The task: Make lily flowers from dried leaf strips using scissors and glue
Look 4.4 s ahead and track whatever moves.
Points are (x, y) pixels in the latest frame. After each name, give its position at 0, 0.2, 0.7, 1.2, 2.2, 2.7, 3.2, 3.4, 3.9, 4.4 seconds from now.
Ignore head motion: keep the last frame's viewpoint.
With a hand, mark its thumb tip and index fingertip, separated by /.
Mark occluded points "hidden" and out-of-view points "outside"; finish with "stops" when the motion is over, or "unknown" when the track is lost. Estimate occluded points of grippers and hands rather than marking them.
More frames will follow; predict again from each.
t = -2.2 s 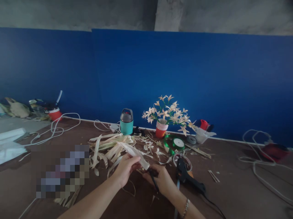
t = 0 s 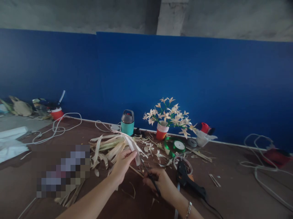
pale dried leaf strip: (133, 148) (134, 148) (134, 148) (136, 149) (136, 149) (139, 147) (135, 146) (135, 145) (136, 145) (128, 142)
left hand: (138, 152)/(138, 157) (138, 154)/(139, 157) (140, 157)/(143, 153) (140, 160)/(144, 154) (140, 161)/(142, 156) (140, 159)/(139, 159) (138, 159)/(137, 162) (139, 160)/(138, 163) (138, 160)/(137, 163) (134, 154)/(133, 158)

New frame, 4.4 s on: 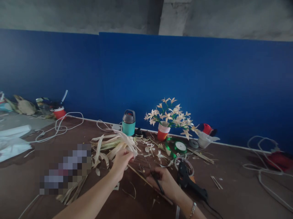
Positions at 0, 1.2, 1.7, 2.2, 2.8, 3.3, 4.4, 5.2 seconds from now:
black-handled scissors: (153, 174) (151, 175) (157, 169) (160, 164) (158, 168) (163, 163) (151, 172) (152, 172)
pale dried leaf strip: (129, 142) (127, 145) (142, 149) (151, 157) (136, 144) (153, 159) (135, 142) (139, 145)
left hand: (135, 154)/(134, 158) (135, 153)/(134, 155) (139, 163)/(138, 166) (151, 176)/(148, 175) (142, 158)/(139, 163) (151, 178)/(149, 178) (139, 154)/(139, 158) (143, 160)/(142, 162)
right hand: (145, 180)/(146, 178) (148, 182)/(147, 182) (148, 172)/(150, 166) (154, 170)/(154, 163) (150, 169)/(152, 162) (156, 166)/(156, 163) (148, 180)/(143, 172) (147, 181)/(142, 173)

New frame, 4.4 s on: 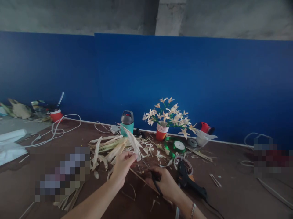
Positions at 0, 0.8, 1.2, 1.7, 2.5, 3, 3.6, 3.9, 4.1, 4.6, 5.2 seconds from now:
pale dried leaf strip: (134, 142) (138, 146) (137, 146) (136, 145) (135, 148) (136, 149) (136, 149) (135, 151) (135, 151) (135, 153) (135, 154)
left hand: (138, 155)/(138, 158) (141, 160)/(141, 163) (142, 160)/(142, 163) (143, 158)/(142, 162) (141, 158)/(140, 161) (142, 160)/(140, 162) (140, 155)/(140, 157) (136, 152)/(136, 155) (137, 152)/(137, 154) (138, 153)/(136, 156) (138, 155)/(136, 156)

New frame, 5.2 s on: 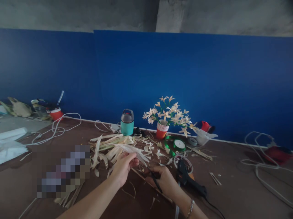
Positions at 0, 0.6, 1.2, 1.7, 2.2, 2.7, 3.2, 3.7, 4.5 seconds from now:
black-handled scissors: (152, 173) (151, 173) (151, 172) (155, 166) (159, 162) (158, 162) (160, 161) (147, 172) (149, 170)
pale dried leaf strip: (136, 153) (136, 154) (137, 153) (131, 148) (137, 155) (139, 156) (137, 154) (132, 154) (137, 156)
left hand: (138, 153)/(136, 155) (139, 155)/(137, 156) (139, 155)/(137, 156) (133, 150)/(131, 150) (140, 156)/(138, 157) (140, 155)/(139, 156) (135, 150)/(134, 153) (134, 152)/(133, 153) (138, 156)/(137, 156)
right hand: (146, 181)/(143, 175) (147, 179)/(143, 176) (147, 180)/(144, 177) (148, 172)/(148, 167) (151, 168)/(153, 161) (150, 167)/(151, 160) (153, 164)/(153, 161) (142, 177)/(142, 180) (143, 174)/(144, 176)

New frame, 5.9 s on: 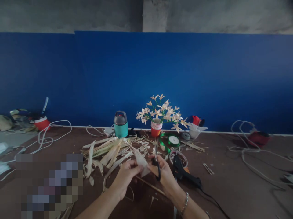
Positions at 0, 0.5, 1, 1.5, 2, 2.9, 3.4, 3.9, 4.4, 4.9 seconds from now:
black-handled scissors: (156, 161) (160, 158) (143, 176) (144, 175) (145, 173) stops
pale dried leaf strip: (140, 159) (130, 149) (126, 148) (129, 149) (130, 153) (130, 154) stops
left hand: (145, 165)/(143, 169) (134, 154)/(133, 158) (127, 150)/(126, 153) (133, 154)/(131, 159) (137, 157)/(134, 161) (136, 158)/(135, 157) (136, 157)/(135, 158) (137, 158)/(136, 158) (137, 157)/(136, 156) (134, 154)/(133, 156)
right hand: (147, 165)/(150, 159) (150, 160)/(153, 154) (138, 184)/(138, 182) (138, 183)/(137, 180) (138, 177)/(139, 177) (138, 178)/(139, 178) (138, 177)/(140, 178) (139, 176)/(140, 177) (139, 176)/(141, 178) (139, 179)/(141, 179)

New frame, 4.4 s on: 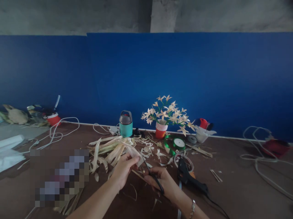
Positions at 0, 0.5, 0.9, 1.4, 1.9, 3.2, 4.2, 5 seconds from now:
black-handled scissors: (150, 173) (150, 173) (150, 175) (149, 174) (149, 174) (152, 175) (154, 177) (155, 179)
pale dried leaf strip: (134, 153) (133, 154) (133, 156) (133, 156) (134, 157) (135, 158) (134, 160) (135, 163)
left hand: (141, 157)/(140, 156) (138, 153)/(137, 155) (138, 154)/(138, 156) (137, 152)/(138, 153) (136, 152)/(138, 153) (138, 153)/(139, 154) (139, 156)/(140, 159) (138, 157)/(138, 160)
right hand: (143, 177)/(145, 178) (142, 179)/(144, 180) (143, 180)/(145, 181) (143, 178)/(145, 182) (142, 179)/(145, 181) (144, 179)/(147, 182) (149, 184)/(151, 188) (152, 187)/(153, 188)

